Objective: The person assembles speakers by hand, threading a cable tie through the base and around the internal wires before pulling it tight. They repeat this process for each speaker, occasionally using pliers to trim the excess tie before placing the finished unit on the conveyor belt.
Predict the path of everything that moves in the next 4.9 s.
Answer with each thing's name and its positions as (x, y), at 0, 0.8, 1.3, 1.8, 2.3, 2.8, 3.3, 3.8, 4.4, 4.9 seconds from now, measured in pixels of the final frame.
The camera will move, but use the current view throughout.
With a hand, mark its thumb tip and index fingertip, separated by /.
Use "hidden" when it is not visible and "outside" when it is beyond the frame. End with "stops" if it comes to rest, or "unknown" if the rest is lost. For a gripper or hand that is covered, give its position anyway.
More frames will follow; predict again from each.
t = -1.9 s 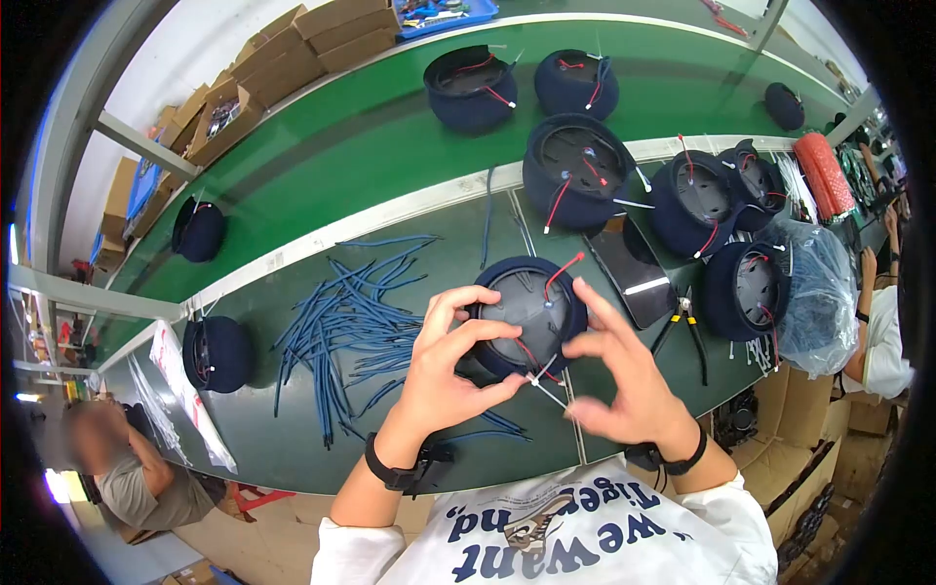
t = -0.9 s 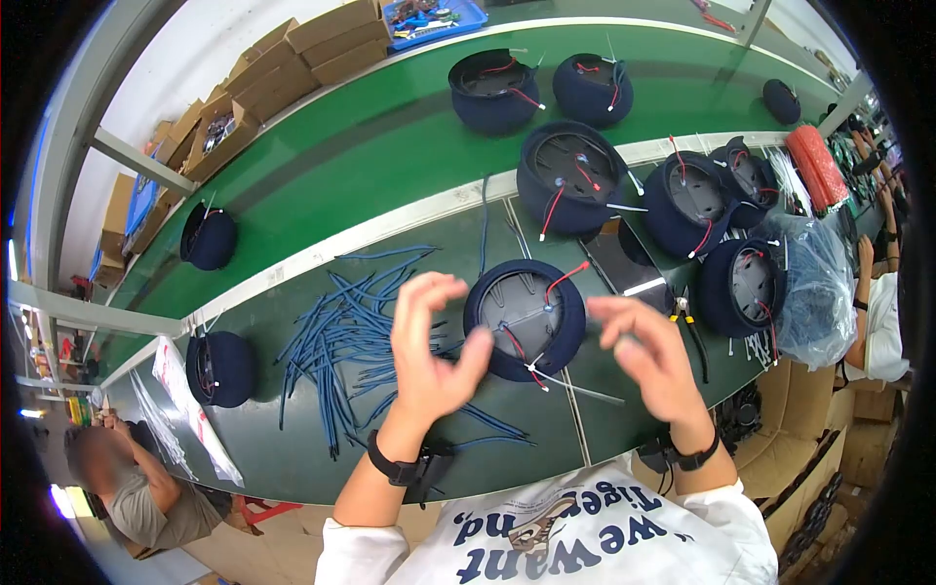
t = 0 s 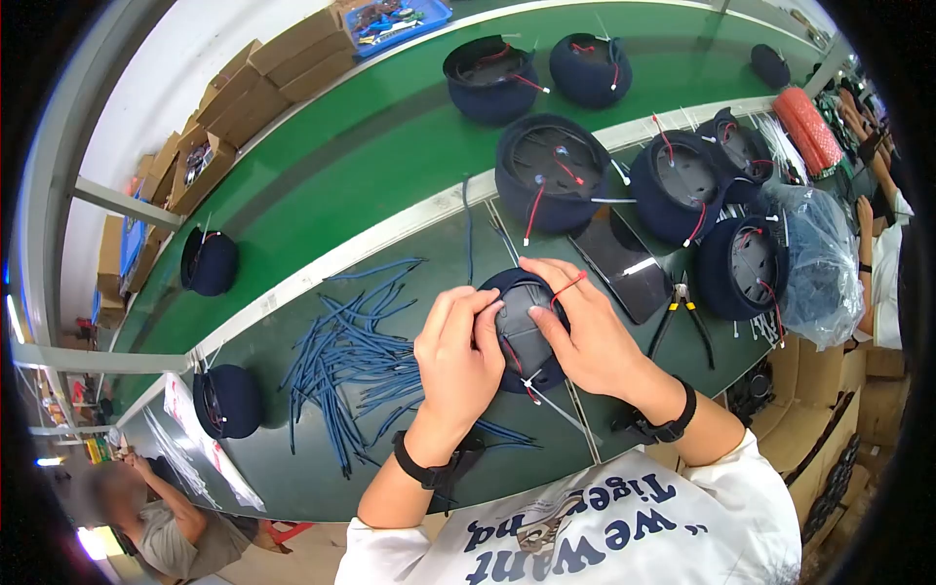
left hand: (490, 300)/(490, 292) (495, 338)/(504, 320) (502, 339)/(513, 327) (528, 397)/(545, 391) (522, 399)/(502, 270) (531, 401)/(511, 274) (533, 395)/(518, 281) (533, 395)/(525, 298) (410, 320)/(404, 290) (499, 364)/(497, 350)
right hand: (536, 314)/(528, 261) (543, 320)/(530, 281) (551, 352)/(550, 297) (559, 411)/(569, 403) (546, 402)/(568, 271) (556, 400)/(558, 265) (550, 398)/(537, 294) (558, 314)/(532, 269) (594, 303)/(590, 240) (546, 381)/(515, 324)

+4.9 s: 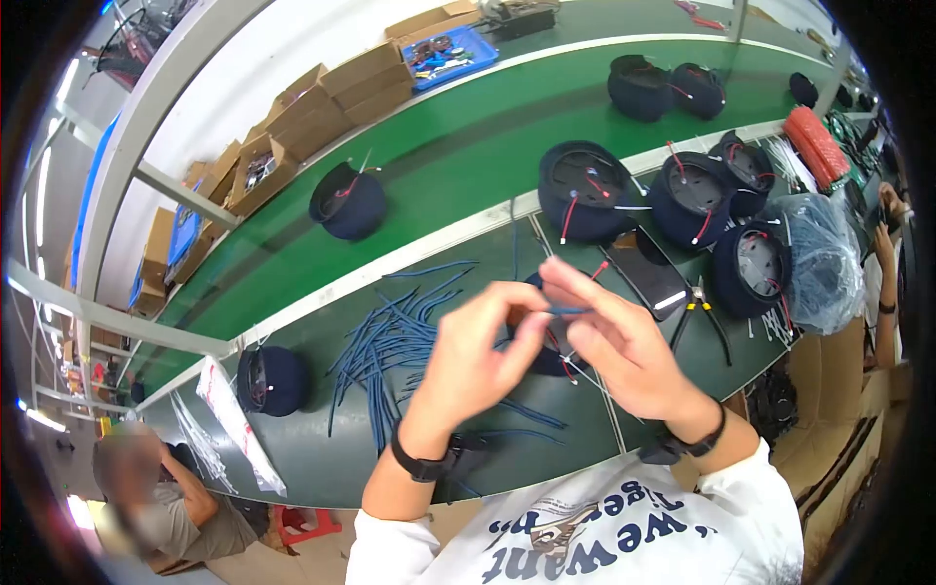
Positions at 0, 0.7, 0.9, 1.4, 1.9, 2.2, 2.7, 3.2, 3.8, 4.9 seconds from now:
navy fabric-covered round speaker: (560, 325) (560, 325) (560, 325) (560, 325) (560, 325) (564, 335) (572, 337) (555, 322) (536, 308) (441, 260)
short blue cord: (563, 310) (610, 334) (570, 326) (555, 335) (548, 337) (607, 365) (571, 389) (594, 389) (547, 351) hidden
left hand: (536, 317)/(535, 302) (569, 334)/(575, 331) (542, 307)/(553, 299) (549, 317)/(548, 306) (554, 339)/(553, 303) (546, 392)/(543, 292) (564, 398)/(573, 317) (560, 379)/(558, 315) (544, 352)/(545, 306) (497, 299)/(413, 250)
right hand: (573, 322)/(550, 281) (676, 255)/(655, 240) (606, 299)/(606, 285) (570, 318)/(567, 302) (573, 320)/(569, 303) (594, 341)/(585, 327) (593, 381)/(599, 376) (584, 357)/(589, 348) (566, 382)/(559, 342) (636, 261)/(644, 196)

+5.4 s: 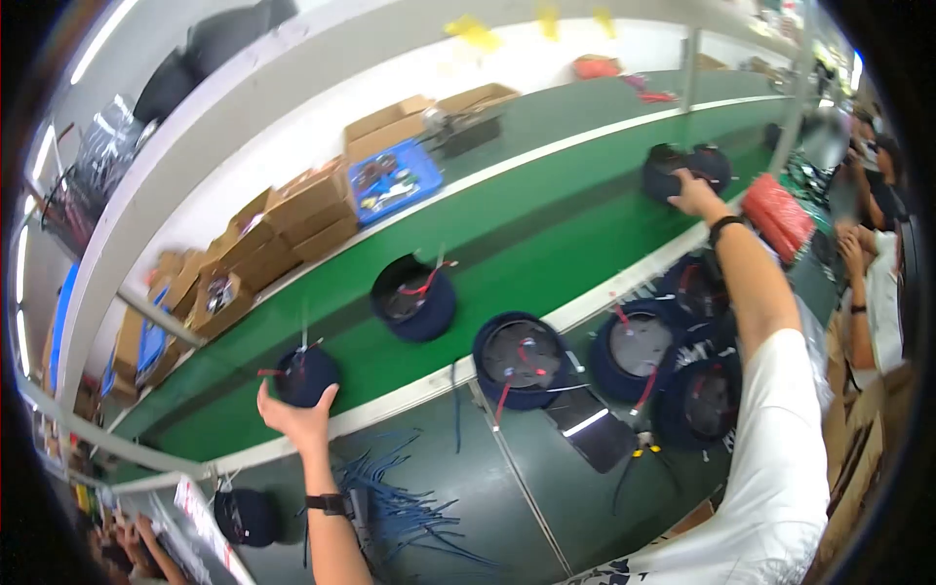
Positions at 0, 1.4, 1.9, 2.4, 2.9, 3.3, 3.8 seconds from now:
navy fabric-covered round speaker: (306, 376) (343, 362) stops
navy fabric-covered round speaker: (414, 298) (499, 458) (487, 463) stops
navy fabric-covered round speaker: (667, 174) (655, 316) stops
left hand: (315, 387)/(261, 380) (432, 517)/(430, 496) (517, 525)/(513, 521) (520, 528)/(517, 523) (520, 529)/(517, 522) (517, 529)/(514, 525) (520, 526)/(524, 521)
right hand: (670, 200)/(678, 171) (542, 517)/(532, 505) (555, 507)/(551, 500) (543, 515)/(538, 509) stops

